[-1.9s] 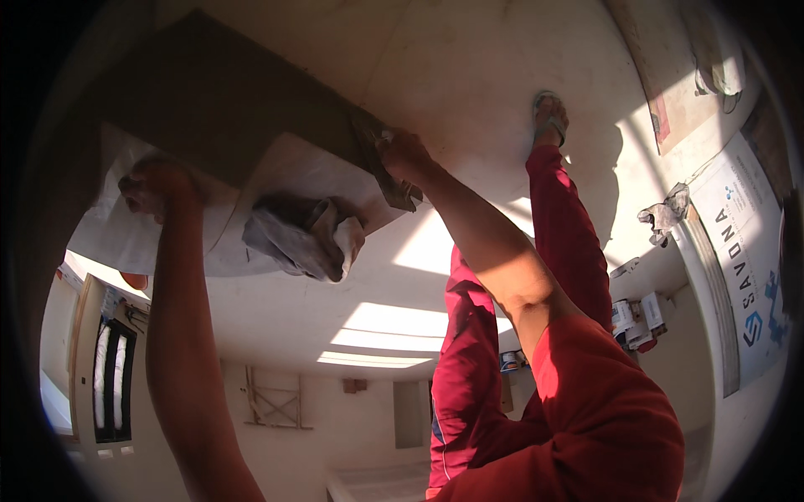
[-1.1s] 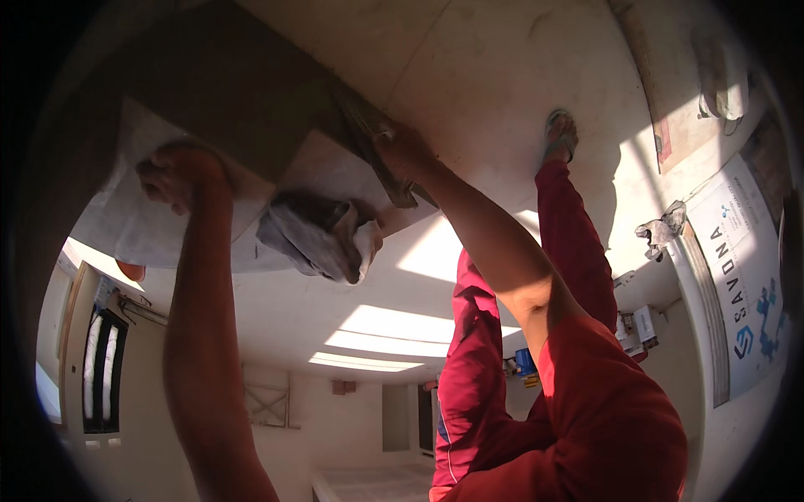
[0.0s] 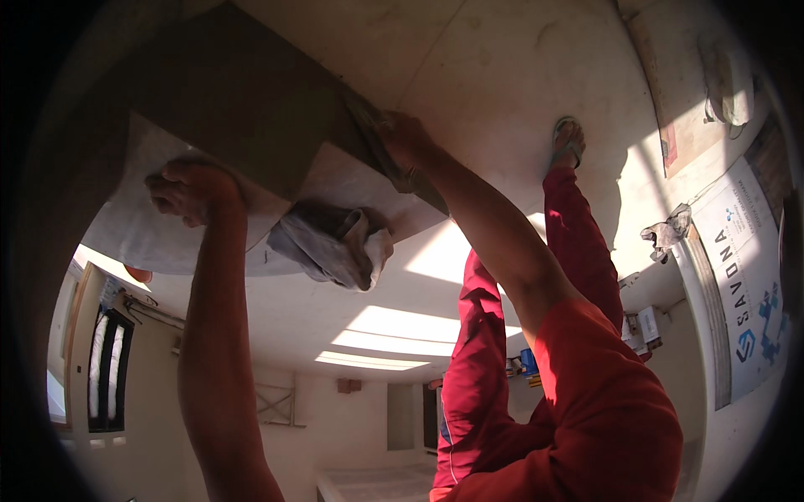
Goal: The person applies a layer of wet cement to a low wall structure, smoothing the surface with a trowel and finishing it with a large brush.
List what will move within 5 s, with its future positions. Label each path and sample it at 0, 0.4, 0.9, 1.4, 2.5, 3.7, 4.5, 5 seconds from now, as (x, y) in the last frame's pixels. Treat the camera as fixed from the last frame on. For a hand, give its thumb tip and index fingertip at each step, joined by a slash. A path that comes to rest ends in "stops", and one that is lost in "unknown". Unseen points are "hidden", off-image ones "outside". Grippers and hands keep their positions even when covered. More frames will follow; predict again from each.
metal plastering trowel: (379, 141) (384, 147) (367, 126) (416, 177) (434, 192) (456, 216) stops
left hand: (167, 167)/(157, 179) (166, 170)/(154, 183) (167, 168)/(155, 180) (166, 169)/(155, 180) (167, 168)/(156, 179) (165, 170)/(151, 181) (166, 163)/(153, 176) (186, 156)/(147, 172)
right hand: (379, 126)/(384, 118) (382, 130)/(384, 121) (369, 118)/(377, 106) (417, 163)/(420, 153) (434, 178)/(436, 171) (454, 198)/(458, 196) (459, 200)/(462, 200) (455, 195)/(458, 197)

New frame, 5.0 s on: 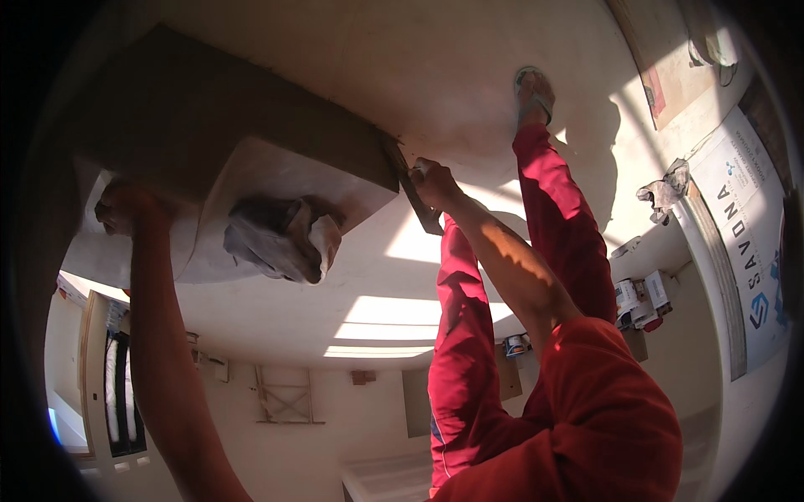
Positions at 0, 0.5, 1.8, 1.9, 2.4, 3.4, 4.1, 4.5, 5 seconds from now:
metal plastering trowel: (413, 186) (412, 191) (424, 171) (427, 176) (312, 138) (294, 123) (299, 126) (292, 127) (204, 87)
left hand: (140, 176)/(108, 197) (138, 165)/(105, 196) (118, 172)/(109, 187) (118, 173)/(110, 188) (109, 184)/(108, 196) (110, 190)/(108, 206) stops
right hand: (411, 170)/(416, 171) (409, 173)/(413, 171) (420, 149)/(421, 148) (422, 157)/(423, 156) (310, 119)/(321, 115) (284, 109)/(295, 104) (289, 111)/(300, 101) (278, 110)/(290, 103) (182, 76)/(197, 61)

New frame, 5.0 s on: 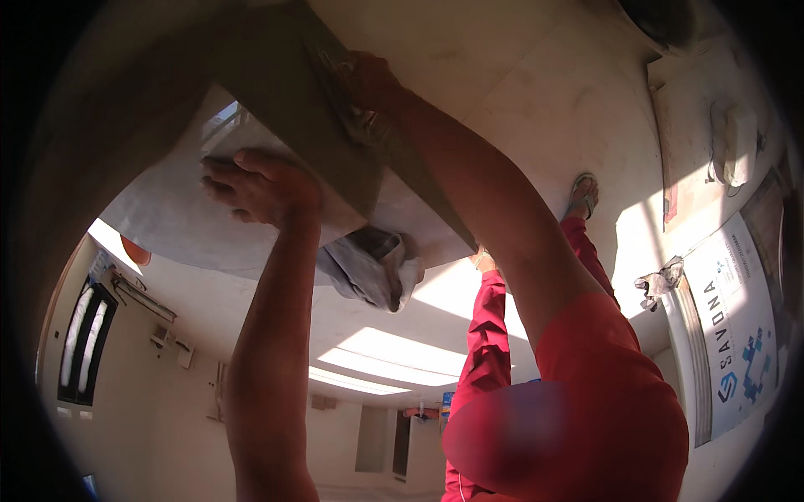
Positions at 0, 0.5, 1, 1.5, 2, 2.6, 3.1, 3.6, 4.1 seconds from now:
metal plastering trowel: (342, 93) (445, 194) (384, 124) (400, 140) (421, 179) (492, 252) (379, 98) (497, 268) (541, 292)
left hand: (238, 154)/(207, 165) (237, 152)/(206, 164) (239, 145)/(209, 155) (240, 144)/(208, 157) (240, 146)/(211, 159) (237, 146)/(207, 158) (261, 130)/(228, 138) (236, 138)/(213, 147) (225, 190)/(208, 177)
right hand: (329, 71)/(340, 62) (443, 183)/(444, 172) (385, 112)/(393, 102) (398, 125)/(404, 117) (418, 158)/(422, 143) (491, 236)/(493, 235) (385, 90)/(386, 85) (498, 255)/(501, 254) (544, 281)/(538, 284)

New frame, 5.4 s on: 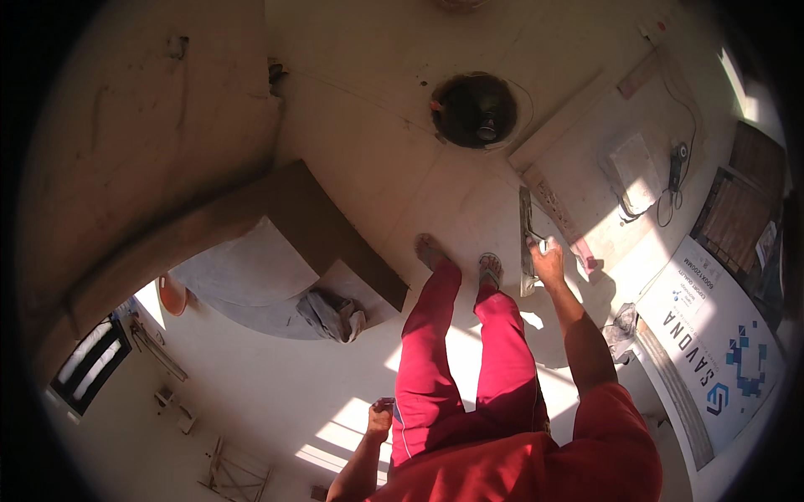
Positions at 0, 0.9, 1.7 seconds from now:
metal plastering trowel: (529, 241) (477, 145) (484, 134)
left hand: (393, 400)/(396, 399) (452, 409)/(455, 406) (402, 390)/(409, 393)
right hand: (528, 242)/(544, 238) (473, 145)/(471, 141) (517, 110)/(514, 128)

